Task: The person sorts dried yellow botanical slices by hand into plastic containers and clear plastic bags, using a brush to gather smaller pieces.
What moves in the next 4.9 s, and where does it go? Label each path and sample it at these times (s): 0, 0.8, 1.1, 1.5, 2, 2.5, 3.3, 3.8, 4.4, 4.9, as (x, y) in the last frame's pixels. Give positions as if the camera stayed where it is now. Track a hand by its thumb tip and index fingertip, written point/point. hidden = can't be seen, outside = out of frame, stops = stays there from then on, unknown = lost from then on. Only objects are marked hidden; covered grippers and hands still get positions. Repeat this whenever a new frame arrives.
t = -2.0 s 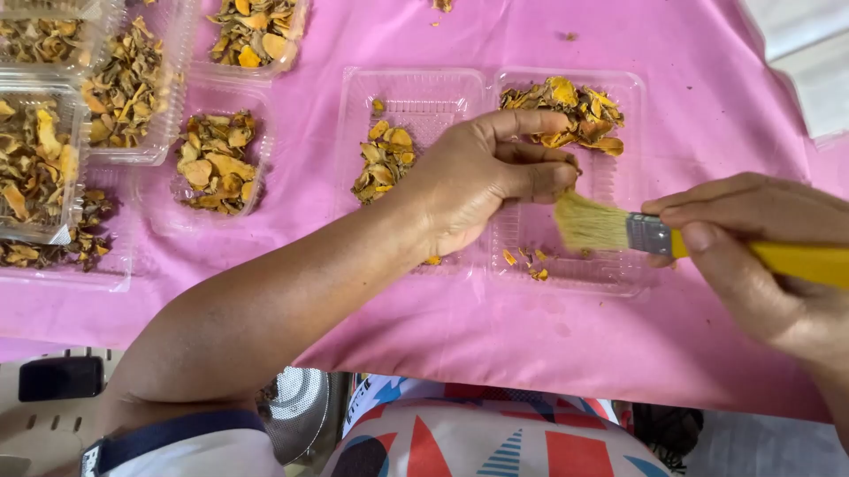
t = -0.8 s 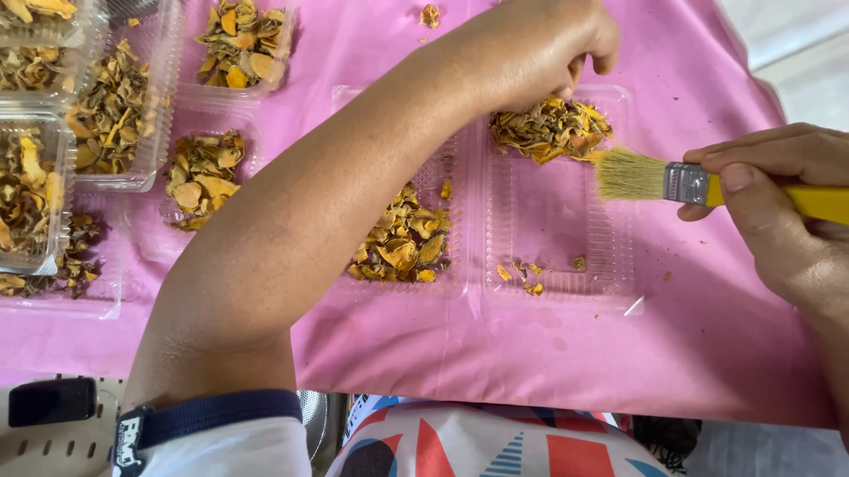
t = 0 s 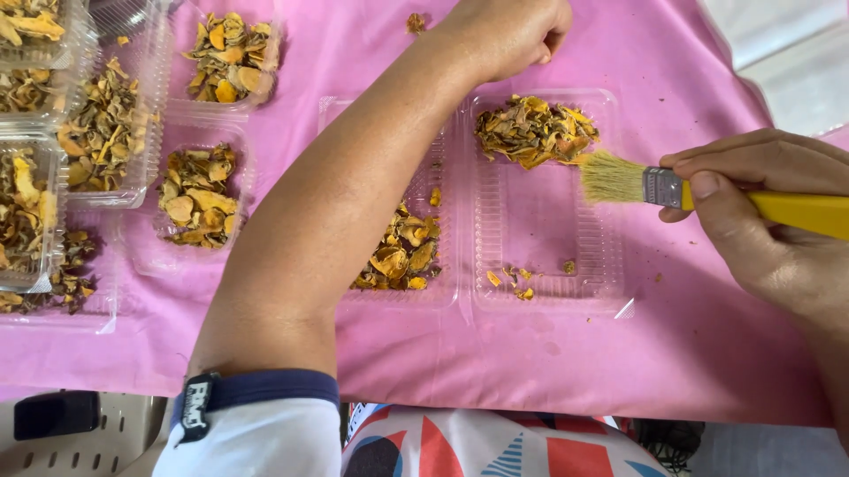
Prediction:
yellow-handled paintbrush: (719, 197) (683, 211) (678, 216) (667, 223) (661, 229) (656, 226) (653, 225) (654, 227) (663, 216) (686, 246)
open clear clamshell container with dried slices: (467, 201) (467, 201) (467, 201) (459, 192) (457, 197) (452, 194) (456, 185) (451, 193) stops
left hand: (527, 55)/(541, 63) (519, 254)/(528, 253) (524, 270)/(589, 255) (553, 269)/(559, 267) (522, 265)/(578, 270) (505, 274)/(487, 272) (491, 273)/(489, 286) (505, 283)/(498, 297) (496, 252)/(506, 278) (550, 165)/(552, 153)
right hand: (697, 167)/(673, 167) (645, 186)/(628, 183) (638, 191)/(621, 186) (630, 199)/(615, 196) (625, 202)/(613, 202) (622, 196)/(610, 199) (616, 197)/(607, 197) (617, 198)/(610, 198) (625, 190)/(617, 191) (708, 246)/(677, 213)

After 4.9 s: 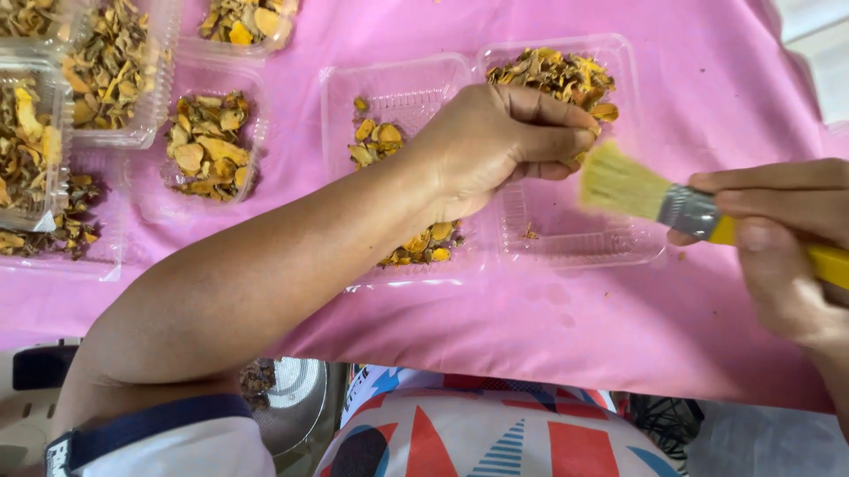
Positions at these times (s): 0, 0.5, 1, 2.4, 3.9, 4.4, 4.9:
yellow-handled paintbrush: (730, 231) (727, 211) (738, 205) (712, 251) (696, 50) (749, 128) (698, 65)
open clear clamshell container with dried slices: (484, 162) (484, 162) (484, 162) (484, 162) (617, 213) (639, 175) (572, 139)
small dried yellow slice: (578, 156) (586, 164) (581, 79) hidden hidden hidden hidden
left hand: (589, 140)/(590, 128) (594, 155)/(601, 136) (564, 74)/(548, 62) (590, 164)/(595, 168) (491, 310)/(506, 317) (446, 208)/(462, 161) (436, 206)/(431, 108)
right hand: (757, 230)/(720, 197) (708, 191)/(685, 182) (714, 180)/(693, 172) (695, 236)/(675, 223) (630, 62)/(609, 36) (726, 170)/(705, 108) (652, 54)/(645, 28)

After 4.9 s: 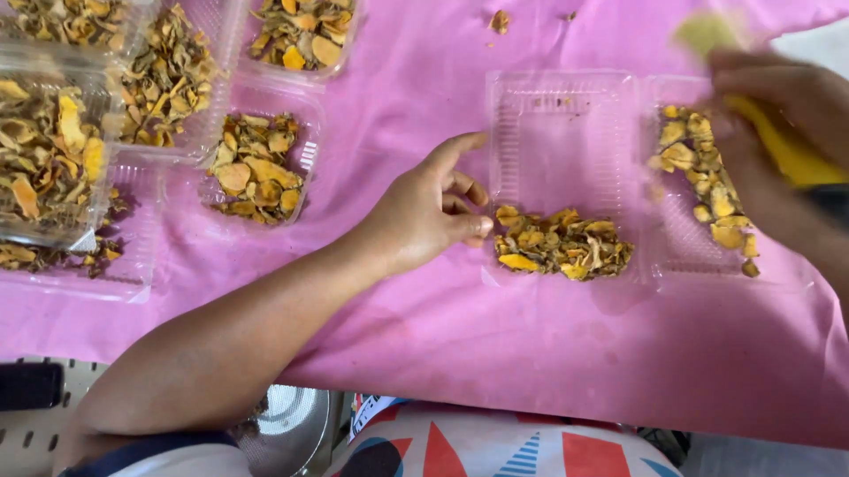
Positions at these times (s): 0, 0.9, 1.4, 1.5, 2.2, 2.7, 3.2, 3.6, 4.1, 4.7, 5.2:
yellow-handled paintbrush: (767, 122) (669, 185) (689, 170) (736, 152) (645, 185) stops
open clear clamshell container with dried slices: (639, 179) (643, 182) (644, 178) (651, 177) (712, 184) stops
clear plastic bag: hidden hidden hidden hidden hidden (823, 84) outside outside outside (675, 102) (654, 96)
left hand: (489, 232)/(488, 137) (488, 216)/(485, 144) (482, 203)/(486, 149) (479, 202)/(486, 144) (481, 195)/(506, 158) (573, 65)/(653, 26) (690, 39)/outside outside outside (603, 220)/outside (612, 174)/outside
right hand: (722, 108)/(719, 84) (617, 173)/(602, 171) (628, 162)/(614, 172) (714, 133)/(697, 112) (783, 110)/(761, 97) (818, 93)/(848, 145) outside (703, 100)/(688, 66) outside/(810, 54) (697, 73)/(745, 117) (662, 96)/(701, 120)

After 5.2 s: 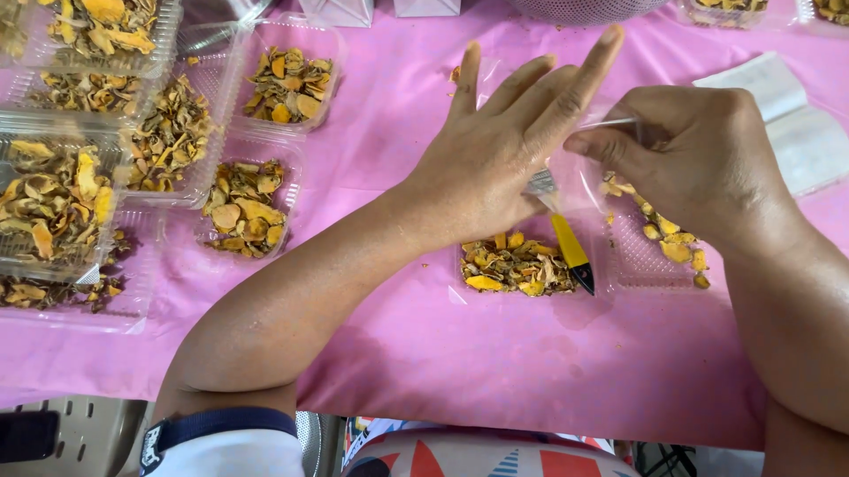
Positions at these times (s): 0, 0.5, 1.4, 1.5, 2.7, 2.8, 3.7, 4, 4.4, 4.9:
clear plastic bag: (564, 139) (555, 110) (554, 114) (555, 107) (549, 120) (546, 120) (546, 139) (536, 167) (532, 165) (529, 179)
left hand: (550, 206)/(596, 52) (481, 122)/(541, 5) (495, 75)/(552, 11) (492, 87)/(547, 11) (554, 211)/(544, 19) (550, 196)/(542, 16) (541, 207)/(559, 15) (524, 206)/(561, 26) (529, 235)/(560, 22) (537, 253)/(567, 13)
right hand: (570, 140)/(606, 157) (600, 132)/(604, 114) (568, 134)/(573, 125) (572, 130)/(583, 124) (588, 133)/(592, 95) (587, 125)/(571, 109) (611, 144)/(568, 138) (596, 184)/(542, 152) (594, 170)/(544, 149) (565, 172)/(549, 169)

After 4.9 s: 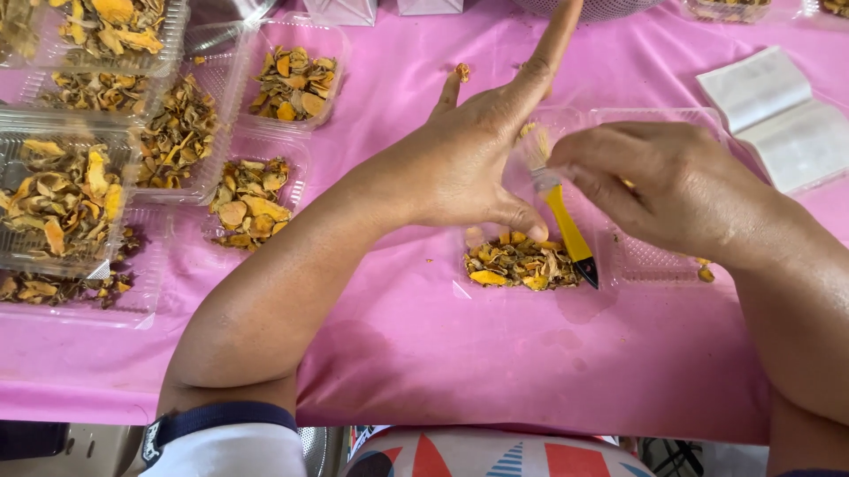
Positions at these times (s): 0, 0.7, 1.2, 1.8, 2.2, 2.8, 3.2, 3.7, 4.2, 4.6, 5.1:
yellow-handled paintbrush: (557, 205) (557, 205) (557, 205) (557, 205) (557, 205) (557, 205) (557, 205) (551, 206) (542, 199) (661, 156) (652, 198)
clear plastic bag: (533, 172) (612, 103) (577, 139) (574, 142) (578, 124) (571, 115) (532, 88) (469, 128) (464, 157) (464, 170) (474, 186)
left hand: (542, 247)/(571, 5) (548, 144)/(542, 58) (542, 126)/(571, 99) (538, 150)/(537, 117) (568, 177)/(594, 12) (526, 181)/(563, 18) (514, 171)/outside (450, 200)/(458, 64) (442, 213)/(460, 117) (448, 225)/(468, 114) (450, 247)/(485, 146)
right hand: (570, 165)/(554, 162) (683, 43)/(667, 78) (688, 88)/(654, 108) (631, 138)/(600, 125) (734, 90)/(586, 29) (698, 68)/(571, 77) (700, 75)/(677, 46) (562, 214)/(554, 192) (541, 215)/(548, 172) (666, 164)/(655, 125) (566, 215)/(534, 210)

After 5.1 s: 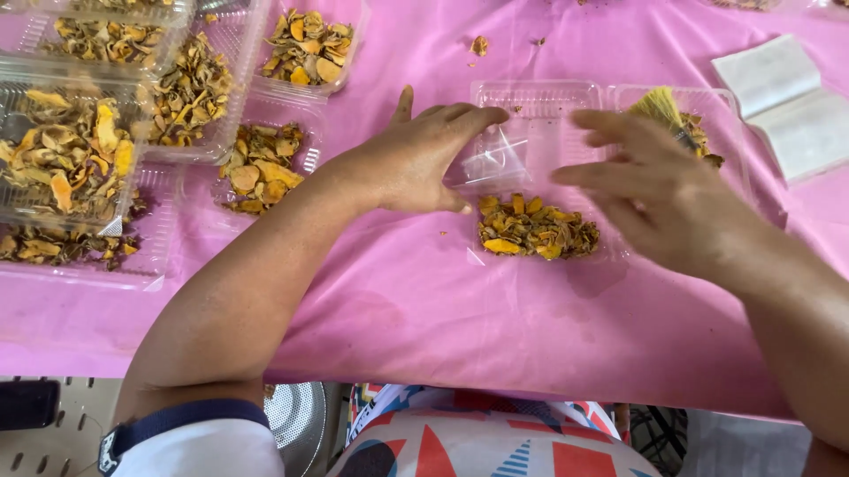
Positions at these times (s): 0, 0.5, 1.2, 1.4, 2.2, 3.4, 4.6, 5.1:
clear plastic bag: (494, 156) (501, 148) (511, 149) (519, 161) (524, 157) (525, 181) (525, 174) (525, 148)
left hand: (466, 217)/(507, 116) (480, 213)/(506, 81) (493, 226)/(505, 73) (502, 225)/(507, 60) (498, 206)/(517, 65) (488, 227)/(528, 62) (494, 238)/(521, 104) (478, 204)/(514, 101)
right hand: (588, 185)/(556, 179) (532, 155)/(535, 125) (547, 175)/(539, 177) (567, 177)/(554, 181) (554, 216)/(536, 140) (573, 215)/(564, 226) (569, 214)/(530, 161) (604, 241)/(588, 218)

